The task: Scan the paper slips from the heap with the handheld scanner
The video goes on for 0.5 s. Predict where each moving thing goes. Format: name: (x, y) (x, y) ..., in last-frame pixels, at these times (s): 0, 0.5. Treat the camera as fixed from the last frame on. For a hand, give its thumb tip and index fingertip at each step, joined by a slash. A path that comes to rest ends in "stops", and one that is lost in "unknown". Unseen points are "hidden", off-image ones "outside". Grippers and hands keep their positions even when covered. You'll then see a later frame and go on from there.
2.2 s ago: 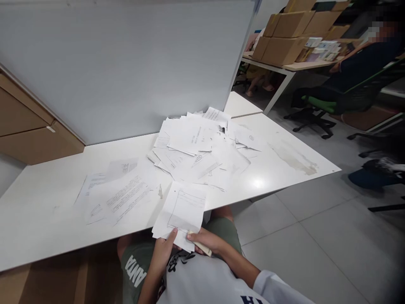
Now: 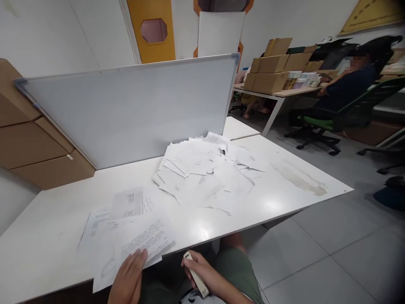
cream stapler: (196, 274) (219, 282)
paper slips with dense paragraphs: (135, 252) (132, 241)
left hand: (139, 271)/(147, 253) (120, 273)/(124, 253)
right hand: (185, 258)/(185, 264) (208, 255)/(201, 272)

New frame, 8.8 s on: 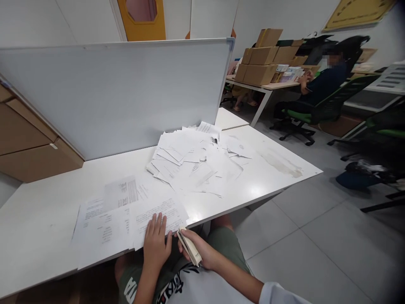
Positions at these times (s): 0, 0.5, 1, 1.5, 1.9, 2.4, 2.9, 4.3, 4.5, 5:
cream stapler: (189, 248) (187, 250) (186, 252) (191, 251) (198, 244) (199, 242) (198, 243) (195, 246) stops
left hand: (168, 231)/(167, 217) (168, 243)/(171, 226) (161, 242)/(171, 225) (159, 240)/(169, 223) (160, 237)/(169, 221) (160, 237)/(169, 221) (160, 239)/(169, 222) stops
right hand: (182, 227)/(175, 236) (180, 229)/(177, 242) (180, 230)/(177, 245) (185, 232)/(181, 237) (193, 228)/(188, 230) (195, 227)/(191, 230) (193, 229)/(190, 232) (191, 232)/(188, 232) stops

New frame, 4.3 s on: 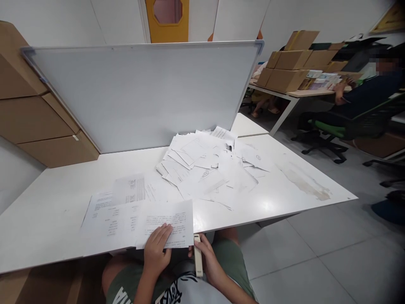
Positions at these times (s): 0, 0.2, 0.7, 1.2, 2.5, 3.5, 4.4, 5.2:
paper slips with dense paragraphs: (165, 225) (165, 225) (165, 225) (165, 225) (170, 220) (167, 226) (171, 230) (143, 224)
left hand: (163, 243)/(172, 228) (163, 243)/(172, 228) (163, 243)/(172, 227) (163, 242)/(172, 226) (179, 234)/(190, 221) (181, 239)/(192, 229) (180, 248)/(197, 237) (148, 248)/(152, 233)
right hand: (195, 241)/(192, 240) (194, 240)/(192, 239) (194, 240)/(191, 239) (194, 240)/(191, 238) (193, 235)/(187, 242) (196, 229)/(188, 231) (197, 233)/(189, 241) (201, 246)/(191, 251)

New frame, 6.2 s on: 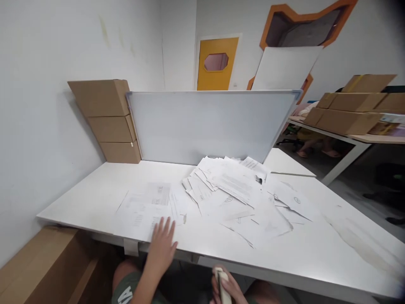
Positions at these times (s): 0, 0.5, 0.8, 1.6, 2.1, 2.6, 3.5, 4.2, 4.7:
cream stapler: (223, 285) (155, 241) (170, 250) (181, 262) (218, 251) (230, 273) (185, 268) outside (217, 293)
paper slip with two short text columns: (142, 221) (130, 226) (139, 220) (151, 215) (169, 235) (182, 230) hidden (188, 230) (181, 228)
paper slip with a gray printed table: (158, 195) (158, 195) (163, 212) (167, 217) (195, 223) (206, 224) (180, 226) (181, 234) (176, 234)
paper slip with widely spaced text lines: (175, 205) (175, 205) (176, 222) (184, 222) (176, 205) stops
left hand: (174, 243)/(177, 226) (128, 251)/(143, 233) (136, 242)/(146, 224) (155, 226)/(165, 215) (159, 261)/(171, 249) (163, 247)/(188, 237) unknown
right hand: (213, 273)/(207, 271) (149, 250)/(155, 228) (162, 261)/(165, 236) (174, 273)/(179, 238) (222, 234)/(209, 225) (220, 258)/(222, 255) (175, 286)/(180, 238) (221, 283)/(215, 281) (209, 275)/(205, 272)

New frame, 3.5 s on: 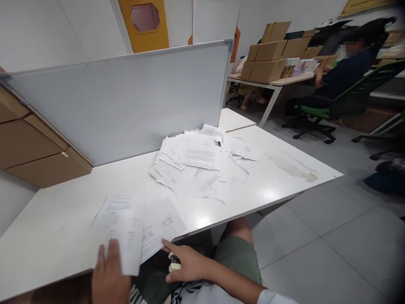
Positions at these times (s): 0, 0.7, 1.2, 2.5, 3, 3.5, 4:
cream stapler: (174, 263) (218, 270) (207, 263) (196, 265) (184, 264) (177, 266) (187, 266)
paper slip with two short text columns: hidden (165, 227) (158, 229) (152, 225) (153, 230) (158, 229) (164, 230)
paper slip with a gray printed table: (158, 226) (161, 232) (156, 235) (159, 226) (158, 232) (162, 232) hidden
right hand: (169, 286)/(162, 237) (208, 254)/(204, 251) (197, 254)/(194, 251) (184, 260)/(186, 256) (172, 253)/(168, 265) (164, 252)/(163, 261) (174, 252)/(173, 256)

